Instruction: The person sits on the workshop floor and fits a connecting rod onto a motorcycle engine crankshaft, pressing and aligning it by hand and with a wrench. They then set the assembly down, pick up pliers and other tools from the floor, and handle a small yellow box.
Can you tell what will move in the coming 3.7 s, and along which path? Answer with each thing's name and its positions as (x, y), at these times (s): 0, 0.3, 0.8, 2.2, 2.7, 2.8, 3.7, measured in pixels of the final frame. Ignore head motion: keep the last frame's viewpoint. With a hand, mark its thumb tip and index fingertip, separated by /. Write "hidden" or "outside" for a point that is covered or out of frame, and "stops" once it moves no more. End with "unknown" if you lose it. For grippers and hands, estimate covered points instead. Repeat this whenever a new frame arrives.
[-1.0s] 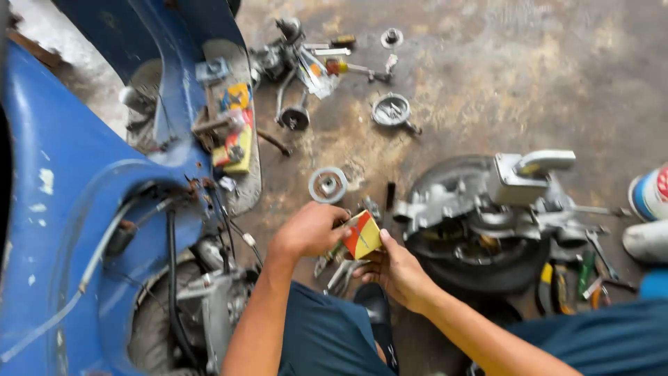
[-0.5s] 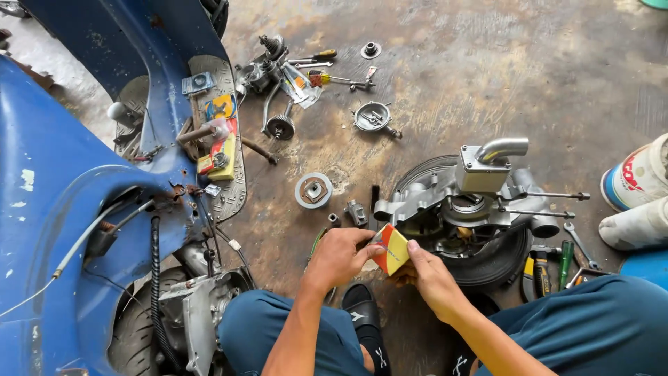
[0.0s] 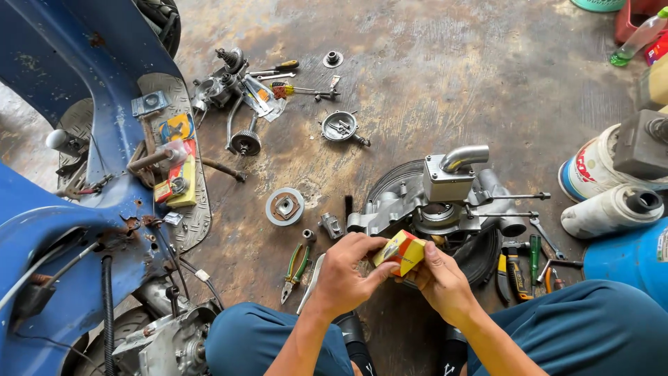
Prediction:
small yellow and red box: (402, 253) (403, 248) (401, 247) (416, 251) (416, 249) stops
left hand: (393, 266)/(386, 244) (393, 261)/(386, 237) (389, 256)/(378, 242) (402, 275)/(398, 260) (404, 272)/(399, 259) (403, 271)/(401, 258) (405, 267)/(400, 252)
right hand: (432, 245)/(400, 244) (431, 245)/(401, 237) (424, 247)/(401, 236) (445, 243)/(405, 218) (438, 237)/(401, 217) (438, 237)/(401, 217) (444, 229)/(403, 219)

